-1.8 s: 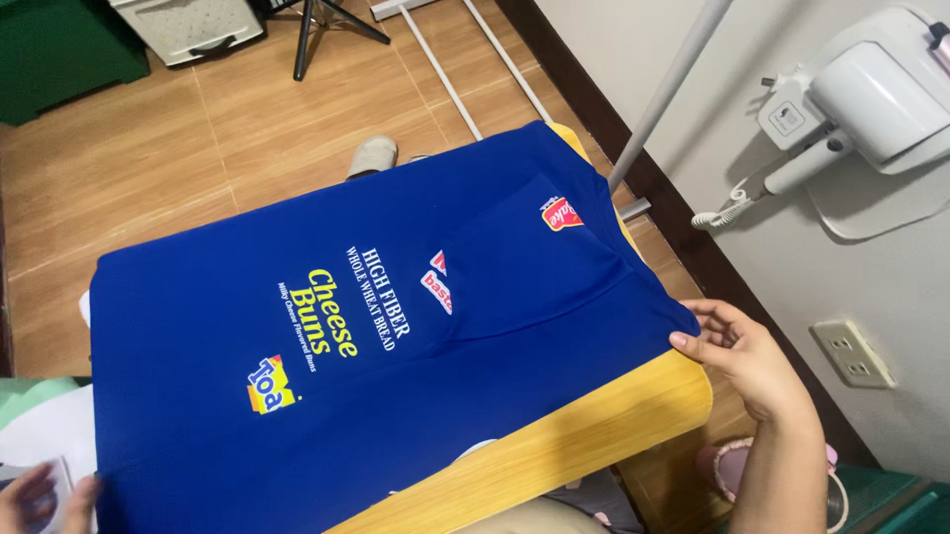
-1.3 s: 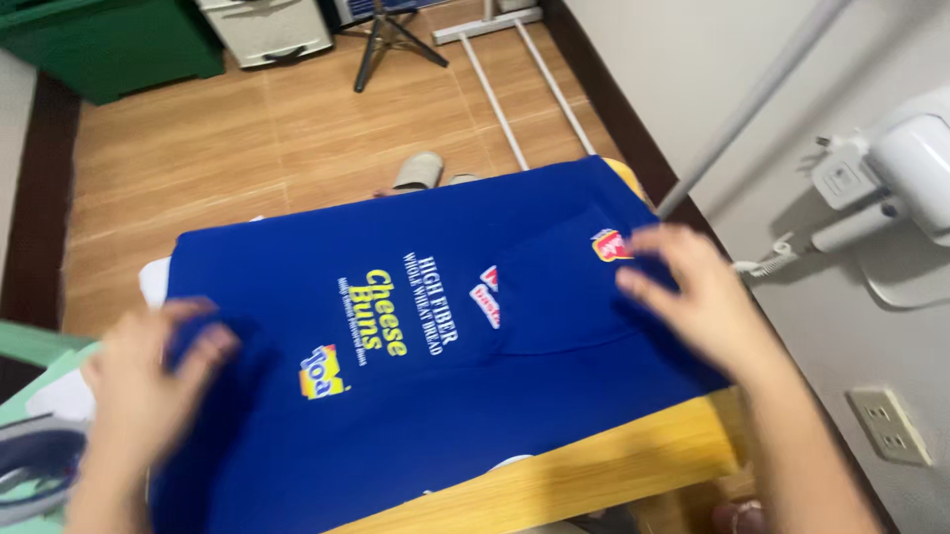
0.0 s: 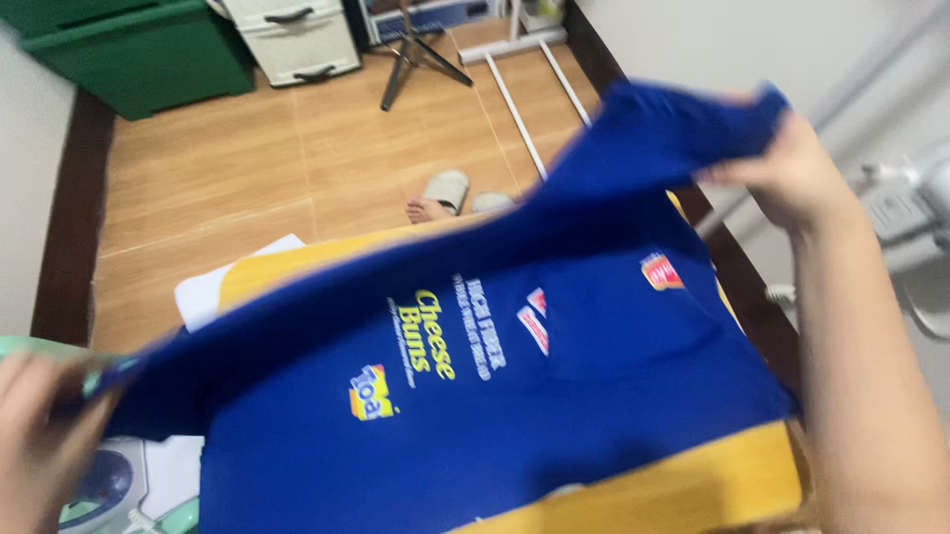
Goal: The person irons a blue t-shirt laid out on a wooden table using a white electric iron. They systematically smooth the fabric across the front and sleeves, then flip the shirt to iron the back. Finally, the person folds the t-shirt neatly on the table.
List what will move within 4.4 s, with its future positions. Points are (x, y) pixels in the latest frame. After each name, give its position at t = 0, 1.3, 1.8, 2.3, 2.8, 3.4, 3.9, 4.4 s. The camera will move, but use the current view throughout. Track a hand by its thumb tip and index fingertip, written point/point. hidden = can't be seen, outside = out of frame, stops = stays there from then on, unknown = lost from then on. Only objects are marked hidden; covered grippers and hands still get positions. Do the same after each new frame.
blue printed t-shirt: (475, 326) (479, 386) (472, 393) (472, 389) (495, 387) (495, 390) (524, 386) (523, 380)
left hand: (133, 414)/(122, 386) outside/(129, 520) (126, 528)/(140, 501) (135, 449)/(136, 443) (251, 435)/(231, 415) (719, 509)/(685, 430) (721, 470)/(717, 400) (583, 404)/(589, 376)
right hand: (701, 185)/(701, 135) (793, 408)/(775, 372) (791, 390)/(756, 368) (623, 370)/(628, 329) (695, 283)/(719, 280) (745, 399)/(742, 379) (761, 415)/(733, 401) (790, 369)/(758, 349)

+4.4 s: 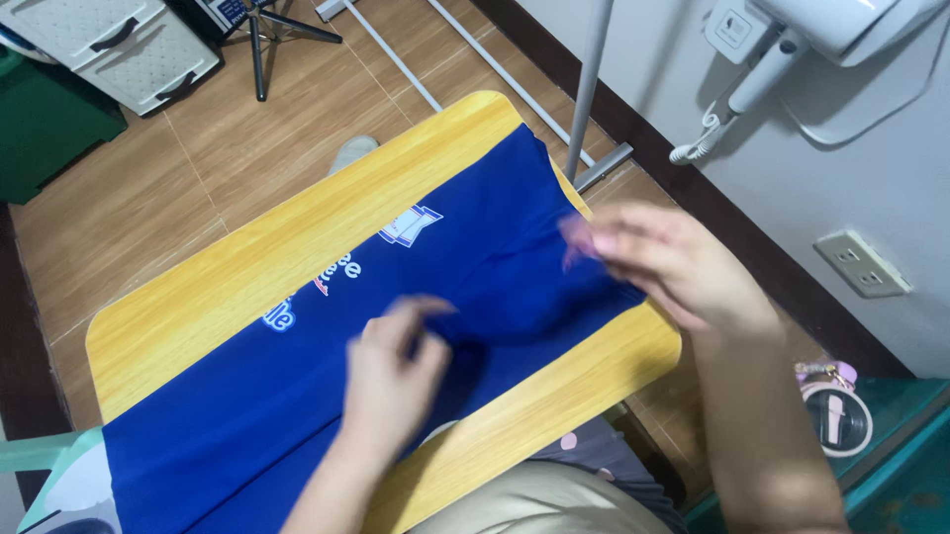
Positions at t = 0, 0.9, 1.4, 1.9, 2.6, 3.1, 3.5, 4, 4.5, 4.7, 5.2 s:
blue printed t-shirt: (371, 334) (364, 336) (366, 331) (389, 316) (398, 319) (378, 346) (382, 312) (310, 344) (331, 365) (295, 385) (327, 360)
left hand: (434, 337)/(435, 309) (447, 354)/(401, 278) (447, 315)/(432, 248) (532, 333)/(520, 262) (587, 267)/(582, 222) (368, 368)/(334, 309) (221, 426)/(184, 387) (93, 480)/(66, 469) (170, 497)/(202, 472) outside/(115, 507) (192, 437)/(185, 400)
right hand: (609, 239)/(584, 229) (543, 241)/(549, 210) (594, 265)/(607, 225) (625, 302)/(637, 258) (627, 289)/(655, 280) (573, 295)/(583, 247) (413, 358)/(399, 330) (338, 370)/(323, 358) (263, 494)/(251, 469) (280, 489)/(274, 471) (307, 383)/(309, 344)

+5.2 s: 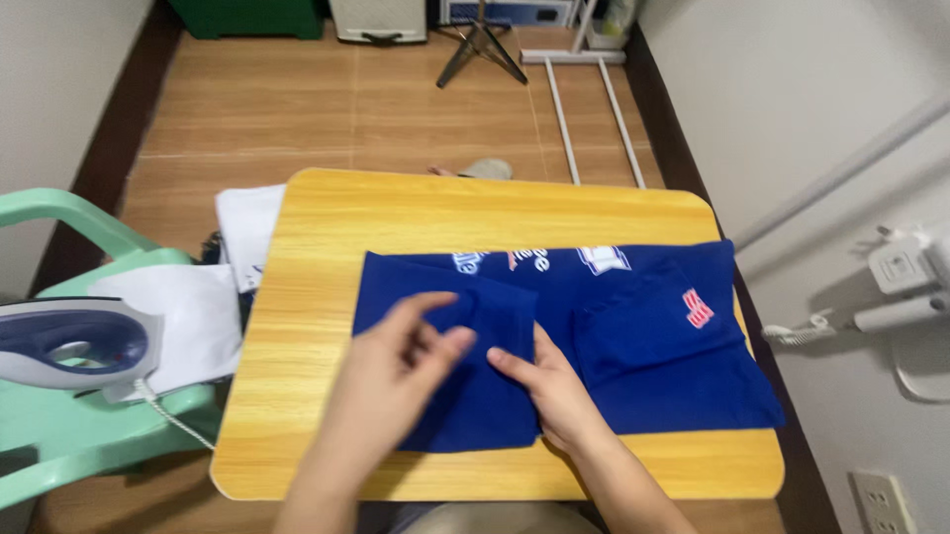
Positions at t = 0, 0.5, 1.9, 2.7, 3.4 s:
blue printed t-shirt: (557, 344) (565, 348) (488, 365) (502, 371) (550, 337)
left hand: (465, 342)/(449, 307) (383, 331)/(351, 326) (506, 373)/(482, 284) (480, 357)/(433, 310) (492, 415)/(504, 389)
right hand: (501, 349)/(496, 317) (536, 339)/(570, 284) (599, 341)/(555, 342) (570, 338)/(606, 312) (634, 374)/(592, 318)

